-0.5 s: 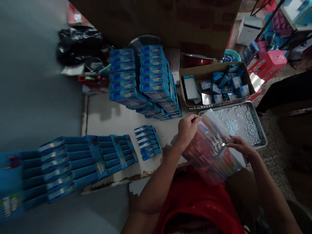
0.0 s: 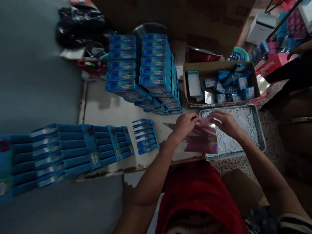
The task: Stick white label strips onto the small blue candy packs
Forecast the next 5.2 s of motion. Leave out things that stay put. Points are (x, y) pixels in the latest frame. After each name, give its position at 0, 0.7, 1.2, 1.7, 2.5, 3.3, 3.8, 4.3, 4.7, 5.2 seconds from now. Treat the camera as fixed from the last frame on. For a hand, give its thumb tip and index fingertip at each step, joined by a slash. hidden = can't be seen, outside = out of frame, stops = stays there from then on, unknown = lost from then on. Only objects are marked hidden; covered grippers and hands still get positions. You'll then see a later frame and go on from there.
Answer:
shiny sheet of label strips: (199, 136) (195, 143) (194, 144) (191, 149) (188, 151) (188, 149) (188, 148) (188, 148) (188, 149) (190, 144)
left hand: (199, 119)/(199, 122) (199, 132)/(201, 130) (195, 130)/(197, 128) (188, 132)/(189, 134) (180, 133)/(182, 134) (177, 132)/(179, 132) (173, 131)/(176, 132) (172, 135)/(173, 133) (172, 133)/(172, 133) (168, 128)/(166, 131)
right hand: (211, 122)/(207, 117) (205, 130)/(206, 132) (201, 127)/(201, 130) (195, 128)/(195, 131) (186, 131)/(187, 133) (181, 129)/(182, 133) (178, 130)/(177, 132) (178, 130)/(179, 134) (175, 130)/(175, 134) (172, 126)/(174, 129)

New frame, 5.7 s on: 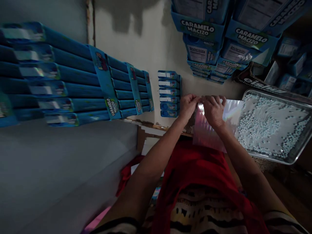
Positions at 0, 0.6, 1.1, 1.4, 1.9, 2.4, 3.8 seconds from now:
shiny sheet of label strips: (216, 125) (208, 122) (210, 120) stops
white label strip: hidden (198, 111) (196, 116) (181, 116) (164, 107) (166, 106) (162, 114)
left hand: (201, 97)/(199, 101) (195, 95)/(193, 98) (175, 94)/(193, 103) (173, 113)/(176, 115) (158, 105)/(158, 108) (160, 103)/(159, 107) (157, 113)/(158, 117)
right hand: (204, 103)/(199, 98) (200, 112)/(196, 109) (198, 115)/(201, 118) (184, 116)/(190, 118) (167, 105)/(173, 108) (168, 104)/(174, 108) (165, 113)/(176, 112)

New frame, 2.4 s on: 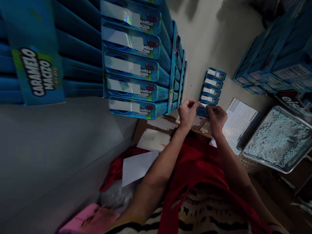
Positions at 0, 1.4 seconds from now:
white label strip: (203, 105) (201, 114)
left hand: (199, 102)/(196, 105) (197, 112)/(194, 115)
right hand: (208, 105)/(208, 108) (207, 113)/(216, 114)

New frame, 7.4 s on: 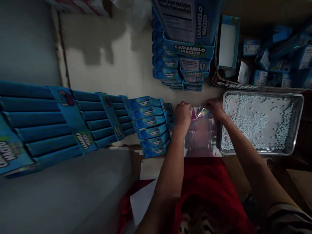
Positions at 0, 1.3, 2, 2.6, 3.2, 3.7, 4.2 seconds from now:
shiny sheet of label strips: (201, 132) (201, 132) (192, 136) stops
white label strip: hidden (200, 125) (142, 110) (134, 102) (142, 101) (136, 103) (136, 103)
white label strip: hidden (205, 137) (165, 125) (158, 116) (159, 115) (140, 114) (142, 112)
left hand: (189, 108)/(192, 109) (186, 101)/(193, 106) (132, 109)/(135, 113) (125, 99)/(123, 103) (135, 95)/(139, 103) (109, 119)/(134, 113) (119, 112)/(123, 117)
right hand: (206, 105)/(204, 106) (202, 129)/(208, 131) (146, 106)/(156, 110) (138, 98)/(146, 103) (145, 97)/(152, 97) (101, 90)/(129, 95) (142, 109)/(150, 101)

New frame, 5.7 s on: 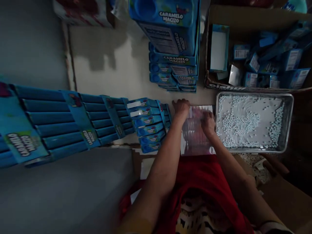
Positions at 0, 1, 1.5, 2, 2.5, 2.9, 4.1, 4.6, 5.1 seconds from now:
shiny sheet of label strips: (197, 131) (196, 132) (196, 132) (196, 131) (196, 131) (196, 131) hidden hidden (214, 160)
white label strip: hidden hidden hidden hidden hidden hidden (247, 201) (253, 206) (257, 206)
right hand: (204, 120)/(203, 113) (197, 120)/(196, 120) (194, 118)/(192, 117) (194, 117)/(193, 116) (194, 116)/(194, 115) (196, 119)/(196, 118) (256, 213)/(245, 195) (255, 221)/(247, 206) (264, 215)/(258, 205)

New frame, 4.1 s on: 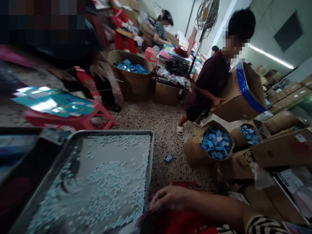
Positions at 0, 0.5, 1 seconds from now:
white label strip: (145, 215) (162, 192) (172, 176)
right hand: (151, 210)/(151, 205) (169, 194)/(169, 191) (175, 173)/(175, 171)

